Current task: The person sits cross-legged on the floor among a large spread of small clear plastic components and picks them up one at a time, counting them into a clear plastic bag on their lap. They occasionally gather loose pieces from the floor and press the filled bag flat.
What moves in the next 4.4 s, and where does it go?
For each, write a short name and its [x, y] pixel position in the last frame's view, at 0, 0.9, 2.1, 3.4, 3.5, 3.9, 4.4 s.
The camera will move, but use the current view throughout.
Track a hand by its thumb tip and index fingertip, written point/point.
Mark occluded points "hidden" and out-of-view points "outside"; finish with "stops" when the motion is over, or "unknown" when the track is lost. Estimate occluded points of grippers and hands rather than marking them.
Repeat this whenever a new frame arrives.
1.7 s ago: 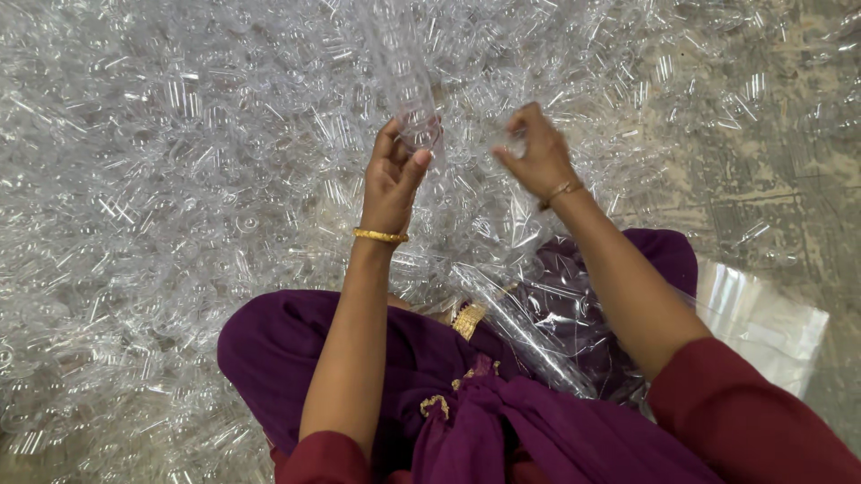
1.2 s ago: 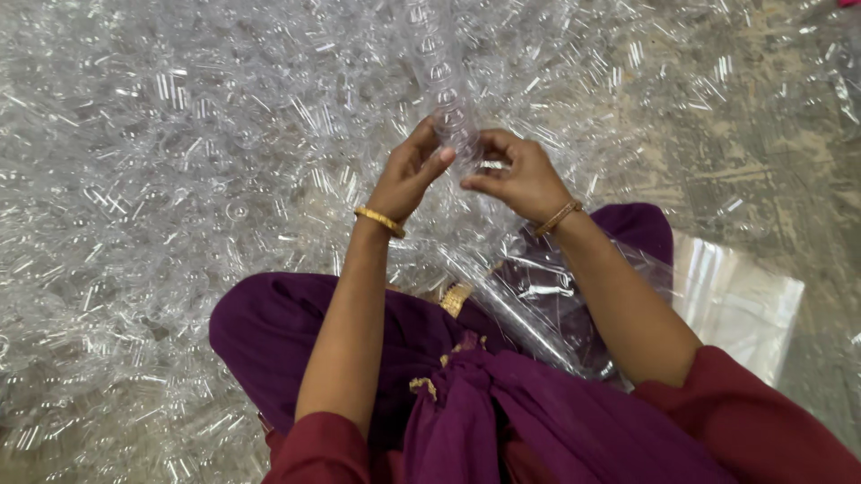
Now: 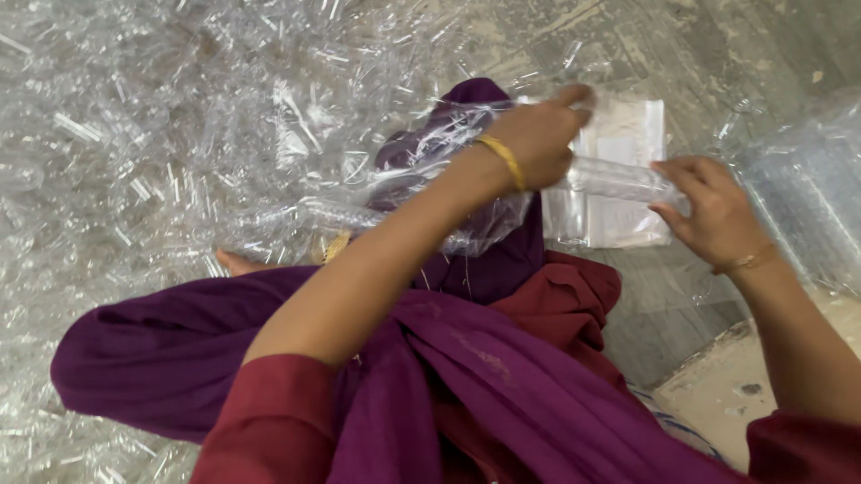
clear plastic bag: [451, 181] [474, 214] [408, 226] stops
stack of clear plastic cups: [612, 180] [413, 217] hidden hidden hidden hidden hidden
stack of clear plastic cups: hidden hidden [191, 156] [251, 147] [254, 153] [256, 150] [230, 143]
left hand: [556, 147]/[580, 121] [374, 104]/[376, 80] [196, 156]/[145, 125] [269, 177]/[237, 146] [274, 184]/[244, 156] [270, 192]/[239, 158] [237, 196]/[196, 162]
right hand: [652, 209]/[656, 169] [610, 238]/[601, 190] [360, 152]/[369, 152] [314, 145]/[306, 111] [316, 136]/[308, 97] [273, 103]/[278, 112] [306, 90]/[304, 88]

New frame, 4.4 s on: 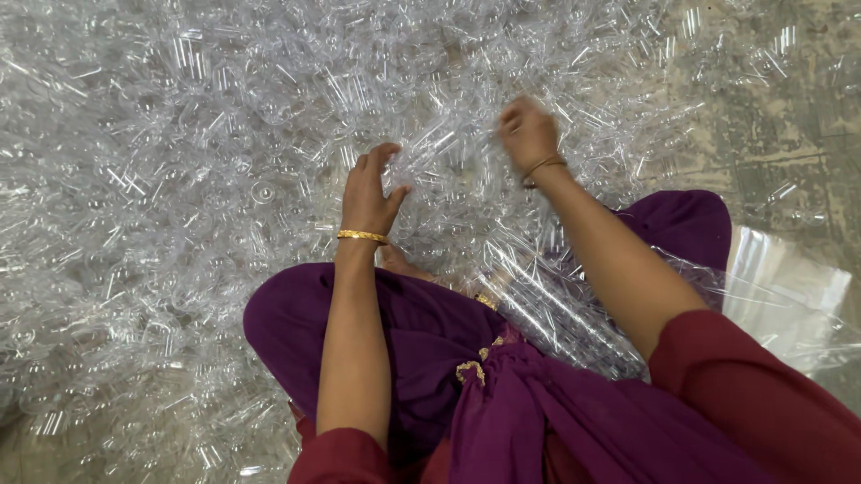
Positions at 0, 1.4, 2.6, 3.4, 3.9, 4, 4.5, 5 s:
clear plastic bag: [599, 304] [599, 304] [599, 304] [599, 304] [599, 304] [599, 304] [636, 291] [610, 280]
stack of clear plastic cups: [430, 144] [424, 136] [457, 114] [403, 64] [470, 70] [503, 74] [792, 235] outside
left hand: [410, 190]/[395, 148] [388, 189]/[375, 146] [412, 180]/[395, 138] [424, 156]/[413, 123] [458, 161]/[460, 141] [493, 171]/[496, 160] [606, 193]/[616, 181] [724, 292]/[740, 288]
right hand: [503, 119]/[502, 116] [520, 82]/[519, 80] [540, 127]/[539, 118] [432, 194]/[439, 168] [483, 179]/[499, 143] [513, 181]/[535, 139] [765, 303]/[816, 260] [859, 418]/outside

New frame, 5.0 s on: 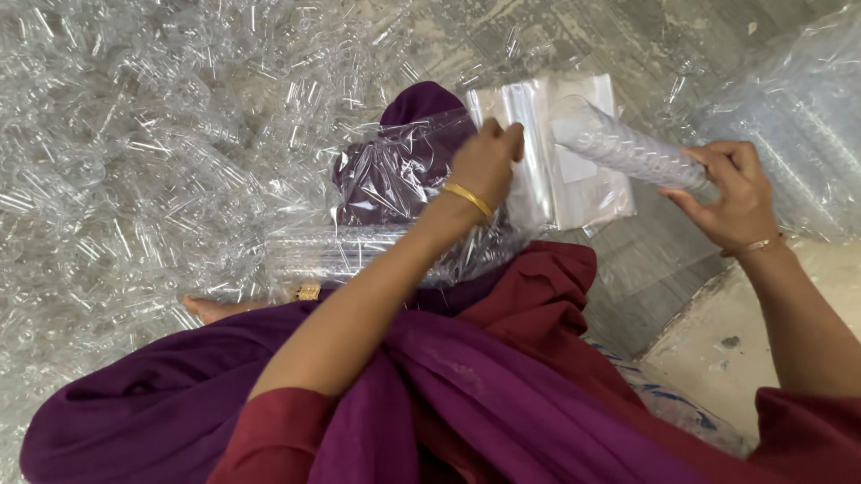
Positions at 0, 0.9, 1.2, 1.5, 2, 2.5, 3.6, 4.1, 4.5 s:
clear plastic bag: [404, 208] [430, 201] [433, 208] [444, 206] [405, 202] stops
stack of clear plastic cups: [630, 148] [364, 206] [369, 208] [378, 206] hidden hidden hidden hidden hidden
stack of clear plastic cups: hidden hidden hidden hidden hidden [170, 198] [185, 205] [170, 208] [154, 204]
left hand: [506, 157]/[516, 145] [586, 164]/[591, 110] [569, 183]/[591, 113] [238, 146]/[219, 110] [232, 216]/[204, 193] [161, 207]/[154, 206] [210, 221]/[168, 199] [199, 225]/[147, 211] [193, 225]/[133, 210]
right hand: [663, 191]/[688, 155] [476, 200]/[456, 185] [483, 166]/[470, 155] [560, 97]/[551, 83] [281, 139]/[260, 145] [294, 169]/[264, 144] [183, 168]/[181, 166] [159, 127]/[145, 113] [143, 162]/[138, 155]

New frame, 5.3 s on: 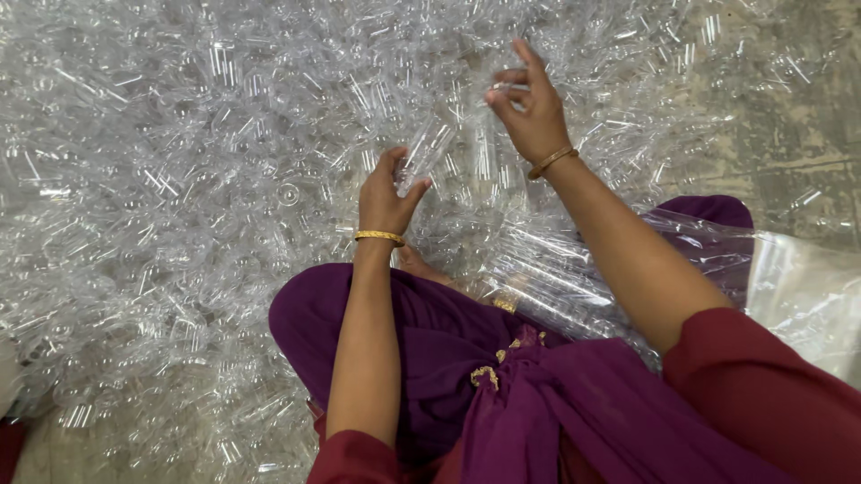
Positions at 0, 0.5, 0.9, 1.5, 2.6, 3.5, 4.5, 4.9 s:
clear plastic bag: [632, 278] [632, 278] [632, 278] [632, 278] [632, 278] [606, 274] [628, 274] [636, 276]
stack of clear plastic cups: [424, 151] [445, 140] [420, 137] [499, 156] [436, 146] [793, 137] [708, 265] [590, 227]
left hand: [429, 185]/[402, 153] [439, 191]/[418, 144] [408, 187]/[390, 141] [426, 205]/[434, 159] [428, 163]/[428, 138] [655, 208]/[645, 197] [835, 321]/[855, 274] outside
right hand: [483, 106]/[508, 47] [478, 118]/[475, 85] [495, 151]/[471, 111] [544, 137]/[527, 125] [462, 223]/[474, 181] [768, 212]/[826, 164] [799, 334]/[819, 304] [715, 283]/[711, 262]

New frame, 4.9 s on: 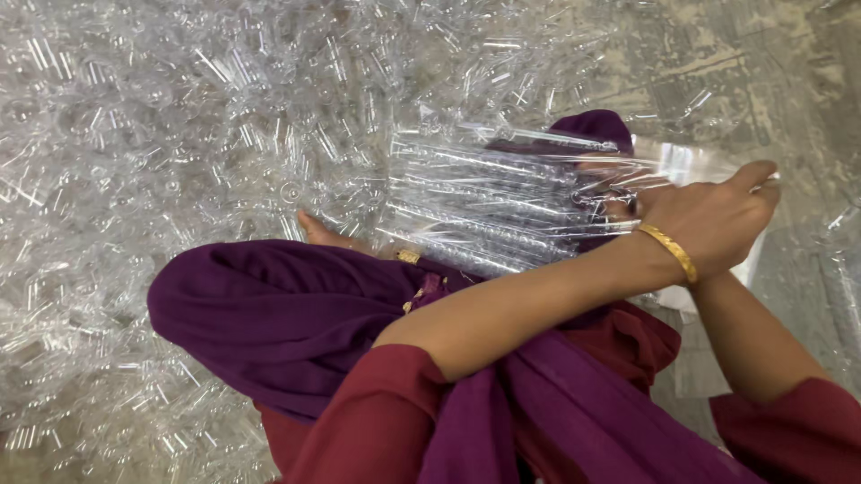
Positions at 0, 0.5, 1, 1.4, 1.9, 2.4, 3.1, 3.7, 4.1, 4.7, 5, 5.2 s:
clear plastic bag: [545, 208] [525, 206] stops
stack of clear plastic cups: hidden hidden [314, 136] [359, 123] [355, 124] [357, 103] [348, 100] [257, 88] [269, 104] [256, 104] [312, 86] [300, 94]
left hand: [743, 218]/[763, 194] [375, 191]/[387, 169] [329, 148]/[301, 113] [372, 134]/[342, 98] [371, 137]/[349, 110] [369, 138]/[343, 108] [359, 149]/[332, 111] [291, 118]/[269, 93] [280, 121]/[245, 100] [284, 128]/[230, 96] [308, 151]/[273, 103] [305, 155]/[271, 109]
right hand: [630, 202]/[625, 182] [707, 82]/[709, 52] [422, 65]/[409, 41] [447, 38]/outside [383, 39]/[361, 8] [362, 51]/[356, 54] [353, 38]/[349, 45] [355, 155]/[345, 124] [333, 122]/[319, 104] [350, 126]/[360, 100] [339, 30]/outside [335, 52]/[320, 36]

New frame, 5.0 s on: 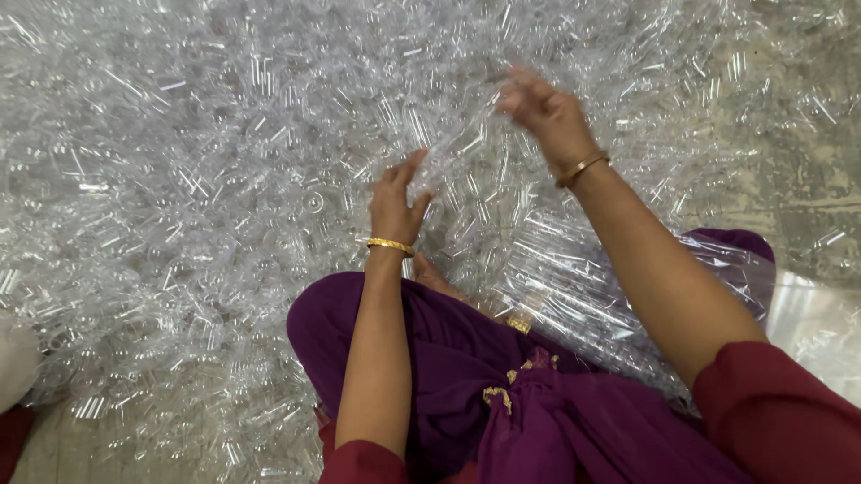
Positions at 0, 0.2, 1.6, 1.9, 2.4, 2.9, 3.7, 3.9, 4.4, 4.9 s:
stack of clear plastic cups: [455, 141] [444, 146] [450, 146] [412, 114] [367, 87] [434, 104] [472, 112] [478, 114] [505, 127] [703, 111]
left hand: [430, 195]/[417, 148] [426, 198]/[413, 153] [407, 203]/[398, 162] [420, 178]/[390, 139] [414, 155]/[400, 126] [455, 192]/[420, 132] [467, 207]/[448, 142] [469, 210]/[456, 142] [467, 219]/[466, 152] [675, 189]/[671, 112]
right hand: [508, 103]/[511, 75] [494, 120]/[481, 102] [509, 116]/[505, 97] [486, 151]/[486, 137] [476, 196]/[482, 179] [480, 200]/[478, 167] [491, 187]/[488, 138] [495, 176]/[497, 113] [542, 115]/[568, 40] [679, 212]/[720, 159]

